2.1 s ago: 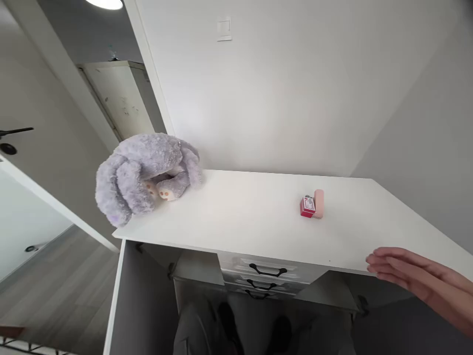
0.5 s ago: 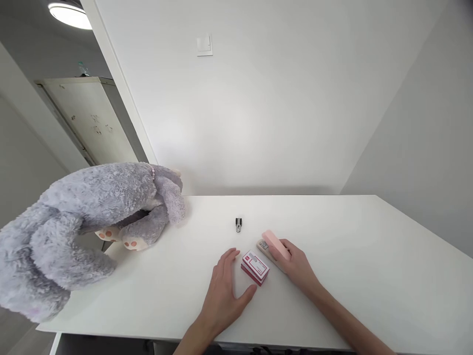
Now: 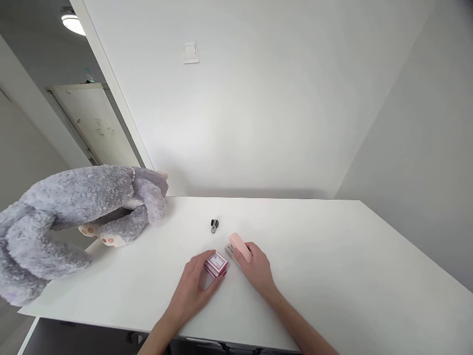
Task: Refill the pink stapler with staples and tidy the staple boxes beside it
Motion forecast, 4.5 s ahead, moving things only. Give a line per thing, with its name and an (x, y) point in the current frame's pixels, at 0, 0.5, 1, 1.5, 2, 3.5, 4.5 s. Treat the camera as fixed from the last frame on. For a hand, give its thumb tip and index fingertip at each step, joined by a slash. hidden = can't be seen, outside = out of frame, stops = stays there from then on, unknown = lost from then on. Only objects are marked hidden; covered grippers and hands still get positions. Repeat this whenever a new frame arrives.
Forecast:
red and white staple box: (217, 261) (215, 256) (216, 256) (211, 254) (200, 245) (192, 235) (196, 237)
red and white staple box: (214, 269) (212, 265) (213, 265) (208, 263) (197, 253) (173, 253) (170, 241)
red and white staple box: (214, 274) (214, 274) (214, 274) (214, 274) (214, 274) hidden (165, 252)
left hand: (218, 275)/(217, 253) (216, 274)/(210, 250) (216, 274)/(208, 248) (215, 270)/(204, 245) (205, 255)/(193, 236) (215, 295)/(225, 275) (200, 244)/(202, 232)

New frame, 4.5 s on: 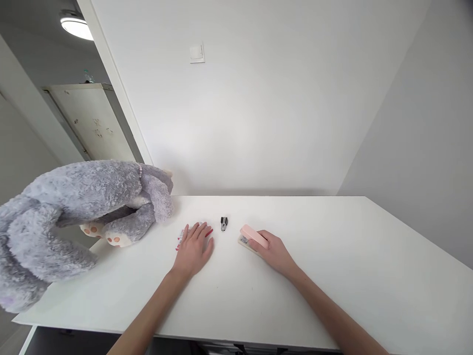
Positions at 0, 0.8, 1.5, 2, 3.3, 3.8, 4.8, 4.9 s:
black staple remover: (224, 223) (205, 215) stops
left hand: (212, 240)/(212, 229) (217, 229)/(214, 219) (245, 243)/(243, 244) (249, 248)/(247, 250) (248, 250)/(255, 248) (245, 248)/(248, 251) (212, 228)/(214, 222) (219, 229)/(219, 224)
right hand: (251, 240)/(253, 243) (251, 239)/(252, 242) (251, 241)/(249, 234) (253, 236)/(249, 233) (261, 233)/(258, 239) stops

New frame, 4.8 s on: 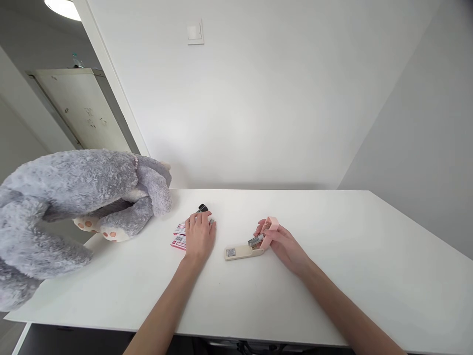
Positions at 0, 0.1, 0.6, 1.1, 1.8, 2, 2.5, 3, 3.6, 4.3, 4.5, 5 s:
pink stapler: (259, 243) (258, 243) (258, 236) (254, 230) (254, 229) (255, 231) (247, 238) (247, 234) (226, 222) stops
red and white staple box: (201, 223) (201, 223) (201, 223) (201, 223) (201, 223) (201, 223) (201, 223) (201, 223) (201, 223) (194, 235) (192, 238) (186, 247)
left hand: (213, 222)/(214, 216) (219, 224)/(220, 219) (246, 248)/(244, 242) (239, 238)/(237, 233) (239, 240)/(236, 229) (243, 245)/(240, 230) (250, 254)/(244, 229) (245, 247)/(244, 223) (225, 231)/(221, 213) (223, 229)/(220, 228) (221, 235)/(218, 229) (213, 269)/(215, 253)
right hand: (266, 230)/(262, 233) (267, 229)/(262, 231) (269, 225)/(265, 226) (277, 221)/(282, 212) (278, 220)/(282, 209) (277, 220)/(279, 206) (255, 241)/(248, 229) (259, 237)/(258, 220) (265, 237)/(261, 229) (265, 238)/(260, 232) stops

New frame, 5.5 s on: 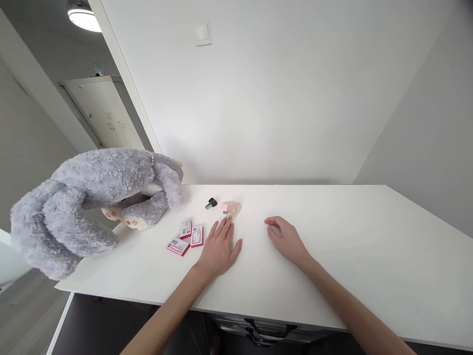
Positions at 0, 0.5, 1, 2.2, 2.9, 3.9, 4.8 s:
pink stapler: (231, 210) (219, 208) stops
red and white staple box: (197, 236) (194, 236) (233, 233) (241, 223) (243, 228) (246, 233) (260, 246)
metal staple strip: hidden hidden (239, 250) (262, 243) (258, 232) (262, 233) hidden
left hand: (240, 241)/(237, 225) (227, 243)/(225, 228) (237, 264)/(242, 238) (245, 227)/(241, 213) (247, 232)/(242, 218) (253, 239)/(247, 222) (245, 232)/(247, 228)
right hand: (271, 229)/(265, 224) (270, 229)/(265, 224) (266, 233)/(261, 229) (254, 244)/(253, 248) (261, 230)/(259, 237) (262, 227)/(261, 235) (260, 229)/(259, 230)

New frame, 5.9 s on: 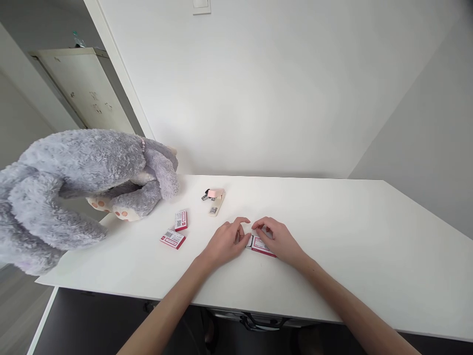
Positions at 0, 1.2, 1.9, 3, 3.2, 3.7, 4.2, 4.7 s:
red and white staple box: (262, 247) (264, 246) (216, 232) (200, 227) stops
left hand: (249, 235)/(251, 226) (261, 250)/(261, 233) (213, 238)/(214, 230) (242, 239)/(237, 240) stops
right hand: (259, 230)/(253, 231) (263, 222)/(258, 225) (267, 221)/(263, 223) (267, 226)/(261, 229) stops

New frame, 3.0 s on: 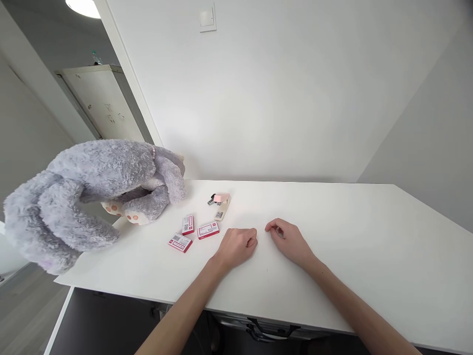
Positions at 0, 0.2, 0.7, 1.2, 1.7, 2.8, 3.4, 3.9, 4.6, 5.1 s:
left hand: (248, 243)/(243, 244) (248, 243)/(245, 244) (247, 243)/(245, 245) (247, 243)/(245, 245) (247, 244)/(246, 245) (247, 244)/(246, 245) (247, 244)/(246, 245) (248, 243)/(246, 245) (243, 234)/(242, 238) (240, 225)/(238, 220)

